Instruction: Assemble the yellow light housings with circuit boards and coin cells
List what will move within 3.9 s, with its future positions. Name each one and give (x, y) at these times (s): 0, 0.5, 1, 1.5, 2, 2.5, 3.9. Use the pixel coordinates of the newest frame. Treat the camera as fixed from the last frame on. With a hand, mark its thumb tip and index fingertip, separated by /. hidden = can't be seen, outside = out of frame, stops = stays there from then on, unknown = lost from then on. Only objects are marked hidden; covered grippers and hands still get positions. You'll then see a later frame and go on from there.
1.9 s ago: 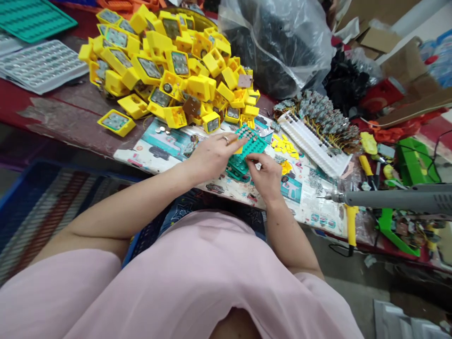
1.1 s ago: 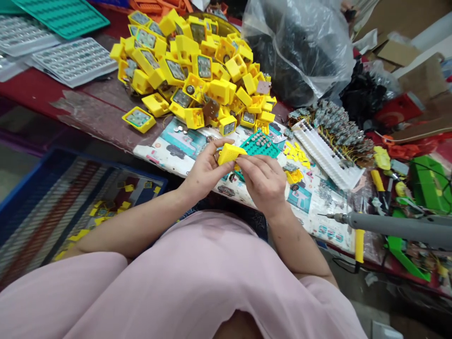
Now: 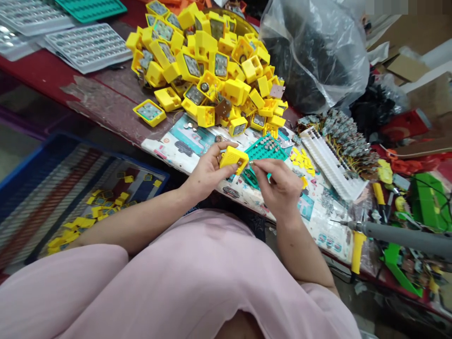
yellow light housing: (234, 160) (232, 165) (227, 163) (229, 163) (231, 161) (237, 165) (255, 184)
left hand: (242, 167)/(235, 147) (243, 172)/(235, 154) (236, 169)/(229, 152) (241, 169)/(232, 153) (241, 165)/(233, 149) (248, 174)/(243, 154) (267, 193)/(261, 173)
right hand: (256, 166)/(250, 162) (248, 171)/(241, 167) (256, 147)/(255, 147) (254, 150)/(252, 148) (256, 153)/(250, 152) (251, 175)/(243, 172) (266, 191)/(259, 186)

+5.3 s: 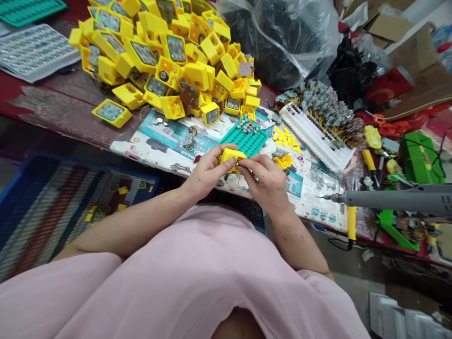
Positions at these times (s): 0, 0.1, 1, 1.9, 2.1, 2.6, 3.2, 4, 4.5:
yellow light housing: (232, 158) (233, 158) (234, 161) (225, 160) (225, 158) (224, 161) (241, 171) (252, 177) (248, 175)
small yellow battery cover: hidden hidden hidden hidden hidden (277, 131) (272, 146) (259, 178) (252, 177)
left hand: (240, 160)/(236, 150) (241, 160)/(237, 148) (245, 169)/(237, 151) (237, 163)/(231, 148) (236, 163)/(229, 145) (237, 162)/(227, 151) (257, 175)/(246, 159) (262, 178)/(255, 165) (260, 178)/(252, 164)
right hand: (240, 167)/(237, 164) (240, 167)/(237, 164) (247, 166)/(242, 163) (278, 138)/(274, 135) (276, 138)/(272, 139) (282, 132)/(277, 127) (269, 181)/(264, 185) (260, 191)/(258, 188) (251, 190)/(251, 183)

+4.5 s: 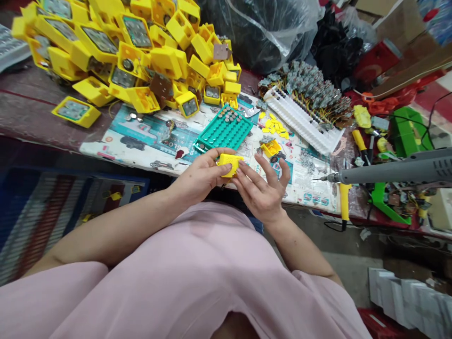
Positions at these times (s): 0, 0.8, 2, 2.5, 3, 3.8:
yellow light housing: (230, 165) (235, 164) (244, 153) (260, 158) (249, 164) (245, 167)
gray electric screwdriver: (399, 171) (399, 171) (399, 171) (399, 171) (406, 156) (390, 137)
small yellow battery cover: (236, 167) (240, 165) (250, 154) hidden hidden hidden
left hand: (241, 166)/(234, 153) (242, 160)/(240, 155) (246, 149)/(251, 144) (274, 161)/(262, 151) (260, 165)/(257, 155) (253, 151)/(249, 157)
right hand: (236, 181)/(234, 173) (231, 171)/(234, 154) (265, 179)/(248, 162) (271, 173)/(270, 169) (347, 184)/(364, 159) (317, 159)/(322, 146)

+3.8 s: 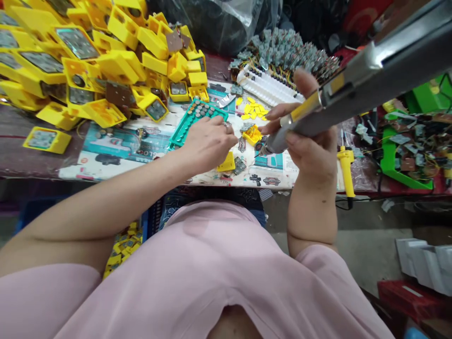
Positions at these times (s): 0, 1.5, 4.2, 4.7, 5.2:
gray electric screwdriver: (360, 92) (293, 135) (273, 98) (259, 73) hidden
left hand: (230, 143)/(229, 150) (221, 172)/(227, 158) unknown
right hand: (281, 139)/(284, 123) (243, 134)/(242, 104) unknown

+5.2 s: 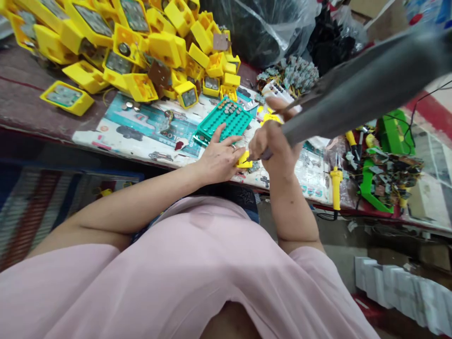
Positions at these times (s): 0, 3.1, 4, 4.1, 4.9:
yellow light housing: (187, 95) (208, 103) (245, 155) (244, 155) (237, 158)
left hand: (242, 165)/(247, 155) (195, 115)/(197, 114) (240, 153)/(240, 152) (239, 152)/(240, 152) (232, 164)/(233, 144)

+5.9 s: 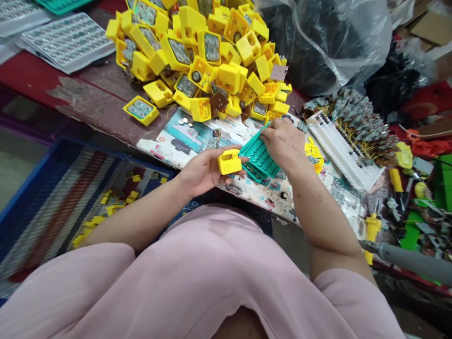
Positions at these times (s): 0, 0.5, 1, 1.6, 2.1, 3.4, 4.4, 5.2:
yellow light housing: (230, 162) (229, 165) (228, 164) (232, 167) (234, 167) (242, 175) (239, 180) (244, 185)
left hand: (226, 151)/(241, 148) (225, 153)/(242, 154) (221, 144)/(243, 157) (229, 148)/(247, 160) (231, 150)/(248, 161) (237, 165)/(256, 164) (239, 168)/(255, 170) (253, 170)/(255, 179)
right hand: (260, 131)/(262, 138) (276, 133)/(272, 131) (275, 140)/(269, 134) (274, 143)/(268, 143) (274, 145)/(268, 142) (281, 160)/(276, 158) (271, 180)/(271, 177) (261, 193)/(253, 190)

